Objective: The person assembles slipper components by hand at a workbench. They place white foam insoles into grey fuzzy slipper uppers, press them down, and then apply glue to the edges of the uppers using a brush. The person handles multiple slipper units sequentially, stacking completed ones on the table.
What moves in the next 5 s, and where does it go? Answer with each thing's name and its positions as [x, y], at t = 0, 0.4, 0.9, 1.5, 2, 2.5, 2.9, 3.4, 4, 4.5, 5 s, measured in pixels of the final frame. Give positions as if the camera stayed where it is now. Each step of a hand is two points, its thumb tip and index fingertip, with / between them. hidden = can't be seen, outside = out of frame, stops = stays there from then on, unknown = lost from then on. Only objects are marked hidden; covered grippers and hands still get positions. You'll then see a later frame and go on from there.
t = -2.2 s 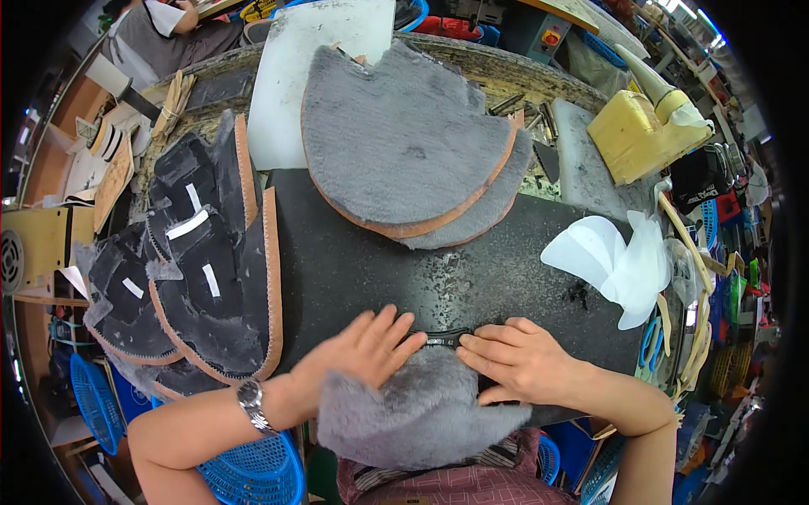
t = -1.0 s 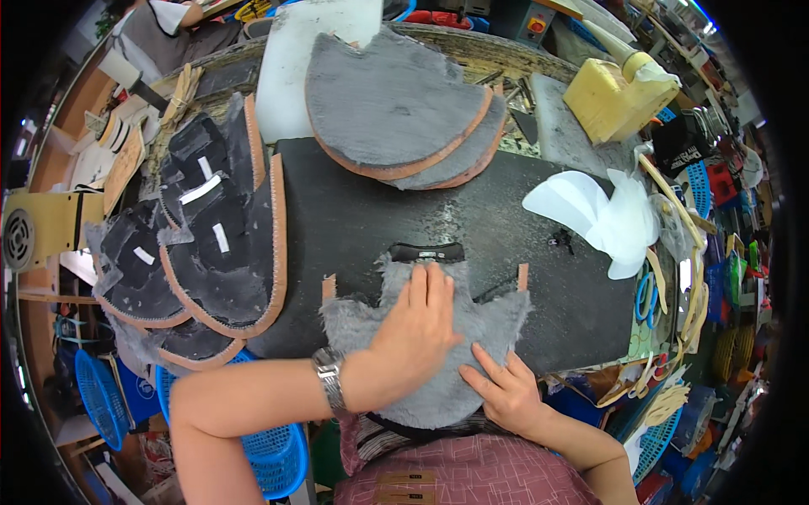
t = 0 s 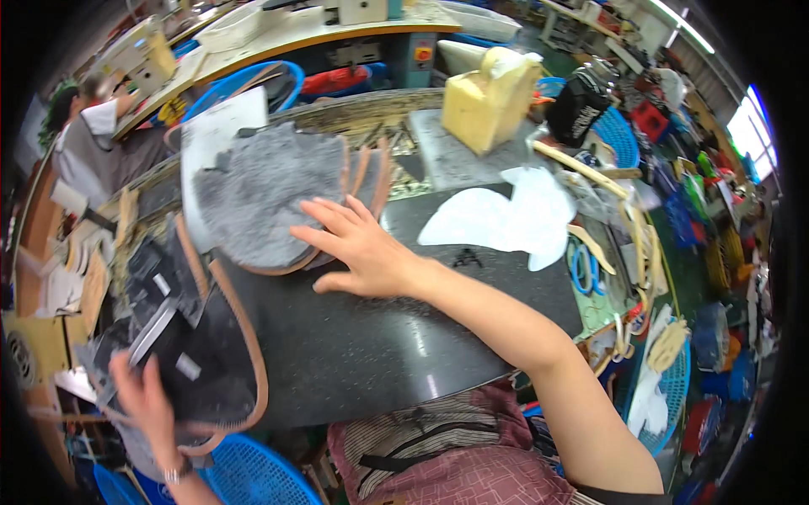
grey fur-lined slipper upper: [196, 360] [334, 345] stops
white crescent-shaped insert: hidden [551, 240] [617, 163] [363, 369] [366, 388] [362, 396] [363, 388] [354, 394] [353, 391] [356, 402] [356, 402]
left hand: [151, 353]/[137, 341] [381, 305]/[389, 258] [526, 266]/[527, 255] [334, 390]/[338, 370] [308, 403]/[283, 366] [307, 393]/[292, 363] [329, 421]/[331, 408] outside [313, 408]/[313, 408] [341, 498]/[326, 500] [414, 474]/[423, 454]
right hand: [331, 276]/[309, 226] [560, 259]/[547, 241] [630, 183]/[625, 184] [404, 344]/[399, 336] [389, 367]/[396, 364] [393, 376]/[401, 363] [395, 426]/[371, 411] [395, 425]/[372, 412] [388, 425]/[366, 411] [403, 371]/[397, 366] [550, 439]/[553, 428]

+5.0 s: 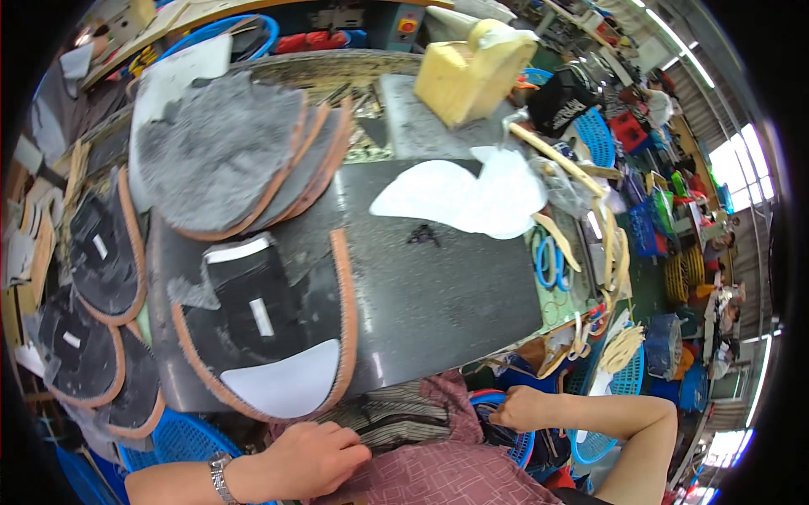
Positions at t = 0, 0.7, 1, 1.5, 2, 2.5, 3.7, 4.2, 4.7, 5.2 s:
grey fur-lined slipper upper: [265, 326] [265, 326] [265, 326] [277, 350] [301, 350] [321, 308] [333, 389] [327, 358] [319, 344] [333, 349]
left hand: [356, 470]/[363, 448] [407, 321]/[418, 297] [303, 266]/[291, 254] [221, 312]/[206, 277] [279, 423]/[285, 402] [296, 360]/[283, 326] [289, 332]/[292, 304] [287, 302]/[291, 285] [344, 335]/[310, 284] [294, 293]/[304, 281]
right hand: [499, 428]/[501, 417] [548, 308]/[549, 294] [468, 230]/[462, 218] [271, 291]/[288, 286] [371, 393]/[343, 366] [334, 333]/[318, 299] [393, 349]/[338, 318] [393, 384]/[345, 372] [401, 362]/[356, 346] [387, 337]/[353, 325]

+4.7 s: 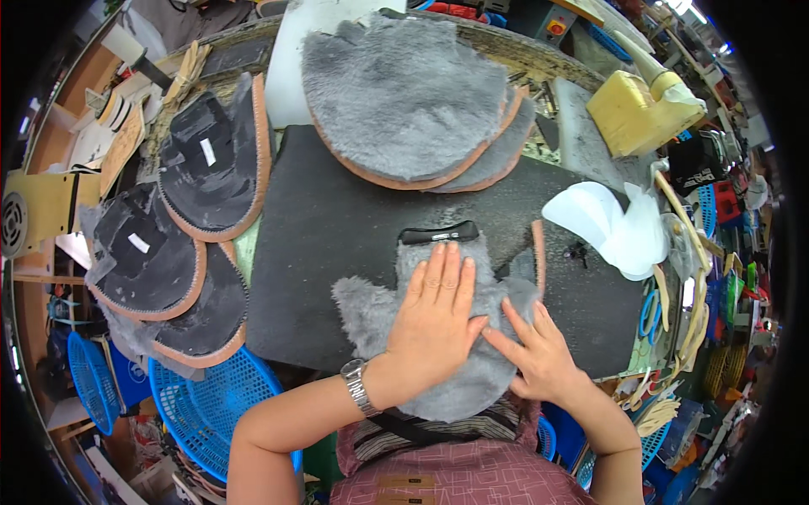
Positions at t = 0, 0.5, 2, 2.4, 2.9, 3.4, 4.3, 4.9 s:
grey fur-lined slipper upper: [440, 322] [462, 335] [445, 336] [443, 328] [441, 320] [448, 314] [458, 318] [440, 310]
small dark grey fabric patch: [547, 131] [547, 131] [547, 131] [547, 131] [547, 131] [547, 131] [547, 131] [539, 117]
left hand: [479, 323]/[468, 263] [452, 267]/[461, 257] [474, 259]/[464, 247] [473, 345]/[473, 287] [488, 367]/[498, 310] [473, 356]/[498, 325] [475, 299]/[474, 298] [477, 302]/[465, 317]
right hand: [513, 364]/[484, 337] [524, 339]/[503, 319] [535, 358]/[499, 354] [515, 357]/[498, 351] [530, 325]/[517, 303] [501, 388]/[492, 366] [496, 352]/[504, 328] [545, 128]/[543, 125]

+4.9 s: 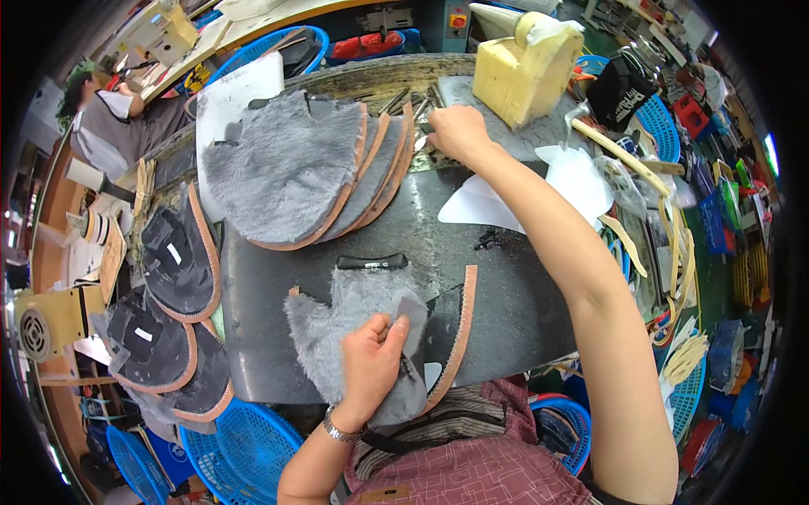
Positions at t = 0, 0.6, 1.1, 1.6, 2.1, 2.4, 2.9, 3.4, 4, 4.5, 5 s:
small dark grey fabric patch: [427, 128] [429, 325] [437, 330] [416, 334] [433, 328] [419, 327] [422, 332] [415, 332] [419, 332] [409, 338] [366, 334]
left hand: [401, 320]/[399, 334] [400, 324]/[409, 331] [399, 321]/[409, 330] [396, 325]/[408, 327] [397, 322]/[408, 332] [399, 323]/[410, 331] [399, 322]/[410, 333] [397, 323]/[410, 332] [396, 323]/[408, 334] [400, 332]/[391, 325] [373, 353]/[347, 317]
right hand: [438, 135]/[438, 132] [445, 318]/[442, 317] [450, 321]/[444, 314] [423, 317]/[423, 315] [445, 307]/[433, 301] [414, 309]/[390, 279] [415, 314]/[383, 276] [409, 316]/[374, 272] [412, 318]/[373, 277] [409, 326]/[382, 292] [378, 328]/[387, 324]

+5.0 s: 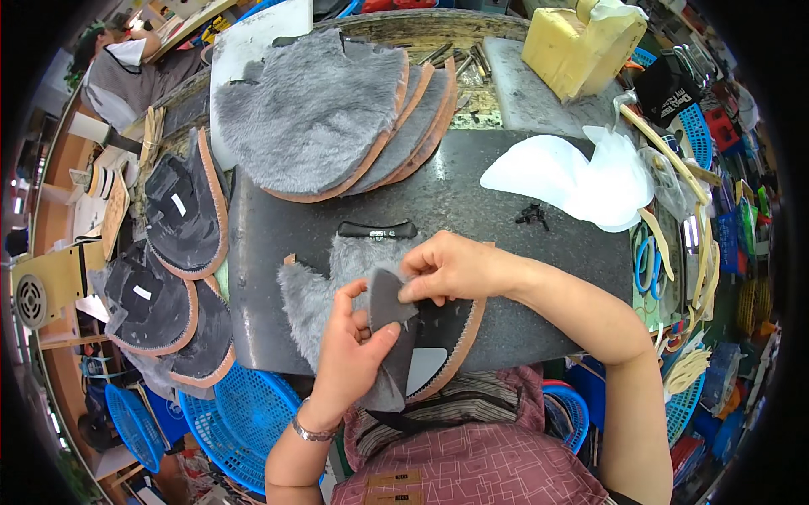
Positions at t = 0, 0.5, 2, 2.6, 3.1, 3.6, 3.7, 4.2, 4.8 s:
grey fur-lined slipper upper: [374, 313] [378, 315] [369, 318] [366, 316] [365, 315] [357, 316] [355, 316] [348, 317] [355, 314]
small dark grey fabric patch: [389, 303] [383, 302] [427, 313] [417, 314] [411, 308] [405, 294] [399, 294] [387, 308] [391, 302]
left hand: [396, 324]/[369, 282] [390, 318]/[388, 300] [407, 332]/[403, 296] [397, 327]/[398, 301] [393, 337]/[396, 318] [384, 335]/[347, 280] [387, 339]/[351, 281] [394, 354]/[365, 283] [392, 355]/[399, 329]
right hand: [405, 297]/[413, 293] [408, 313]/[393, 289] [453, 316]/[447, 288] [442, 310]/[424, 286] [414, 305]/[413, 301] [414, 287]/[405, 280] [410, 283]/[406, 279] [390, 294]/[396, 293] [398, 296]/[405, 289]

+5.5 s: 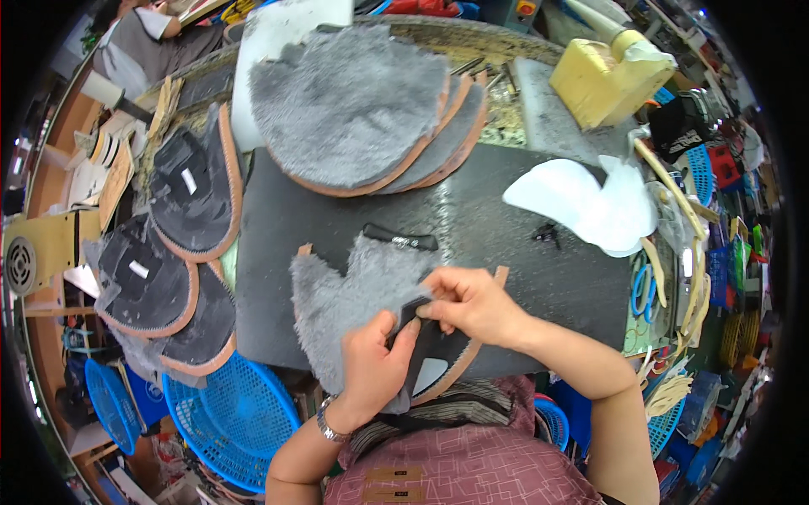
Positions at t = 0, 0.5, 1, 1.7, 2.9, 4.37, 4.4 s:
grey fur-lined slipper upper: [383, 316] [445, 315] [445, 315] [445, 315] [390, 317] [389, 311] [393, 310]
yellow glue pot: [603, 83] [603, 83] [602, 78] [583, 111] [593, 96] stops
cone-shaped glue pot cap: [611, 30] [611, 30] [611, 30] [610, 53] [620, 48] stops
black-handled glue brush: hidden hidden hidden hidden [620, 273] [494, 348] [498, 328]
left hand: [416, 324]/[394, 334] [527, 255]/[496, 201] [592, 69]/[561, 27] [614, 33]/[600, 42] [465, 321]/[454, 321] [423, 309]/[420, 319] [424, 310]/[421, 320]
right hand: [421, 313]/[419, 296] [675, 100]/[660, 97] [640, 81]/[615, 72] [613, 122]/[607, 110] [668, 252]/[635, 260] [515, 336]/[523, 333] [513, 321]/[518, 318]

